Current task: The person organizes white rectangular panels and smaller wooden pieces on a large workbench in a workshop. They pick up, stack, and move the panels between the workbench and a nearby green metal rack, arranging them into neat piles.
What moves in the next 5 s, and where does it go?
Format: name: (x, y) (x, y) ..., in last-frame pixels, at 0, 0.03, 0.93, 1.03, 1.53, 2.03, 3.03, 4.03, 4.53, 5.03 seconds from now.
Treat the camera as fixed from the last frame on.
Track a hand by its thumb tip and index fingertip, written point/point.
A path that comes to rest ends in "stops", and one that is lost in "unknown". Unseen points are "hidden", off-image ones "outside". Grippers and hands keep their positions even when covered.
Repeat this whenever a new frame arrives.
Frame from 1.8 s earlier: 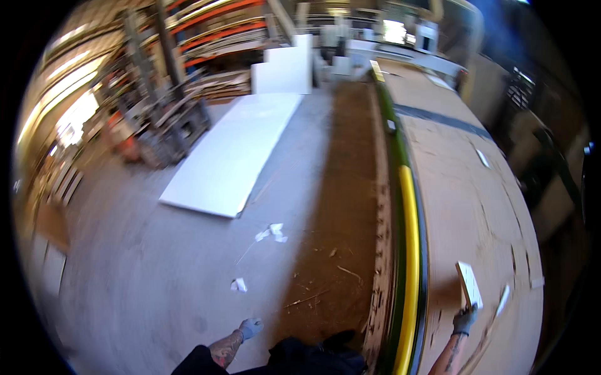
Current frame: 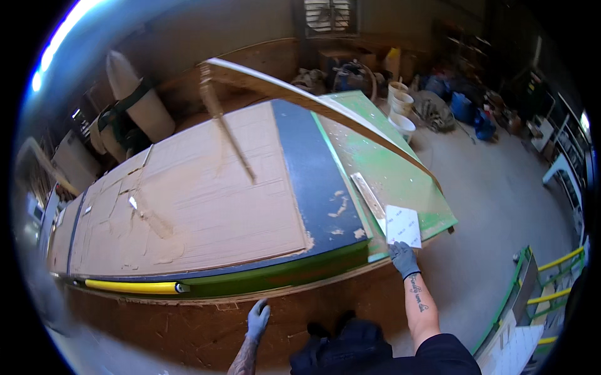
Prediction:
long white offcut strip with a wide tab: (305, 98) (305, 98) (366, 137) (391, 124) (403, 102) (408, 121) (436, 89) (442, 153) (422, 161) hidden
left hand: (271, 307)/(269, 299) (278, 301)/(276, 293) (419, 128)/(414, 121) (434, 118)/(430, 111) (455, 87)/(456, 87) (449, 97)/(451, 99) (465, 75)/(455, 70) (470, 329)/(469, 332) outside outside
right hand: (409, 243)/(404, 241) (413, 245)/(408, 243) (479, 303)/(471, 305) (491, 287)/(485, 288) (469, 180)/(471, 171) (440, 159)/(439, 157) (447, 145)/(445, 147) (432, 186)/(435, 187) (406, 260)/(407, 262) (316, 334)/(319, 333)

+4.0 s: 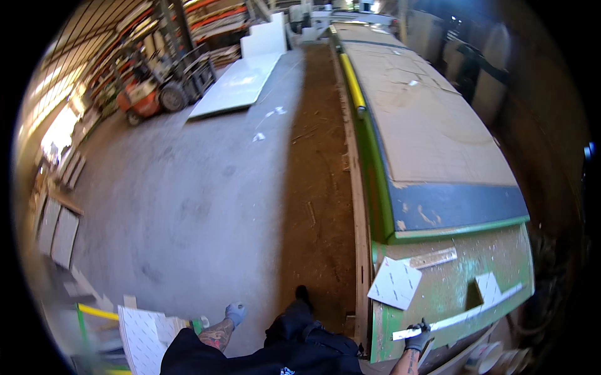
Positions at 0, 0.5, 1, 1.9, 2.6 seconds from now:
long white offcut strip with a wide tab: (465, 315) (461, 276) hidden hidden hidden
left hand: (246, 307)/(243, 307) (225, 259)/(223, 259) (238, 150)/(238, 152) (259, 75)/(258, 78) (269, 65)/(268, 67)
right hand: (427, 321)/(425, 325) (362, 265)/(361, 268) (322, 185)/(323, 188) (300, 90)/(298, 92) (313, 53)/(314, 54)

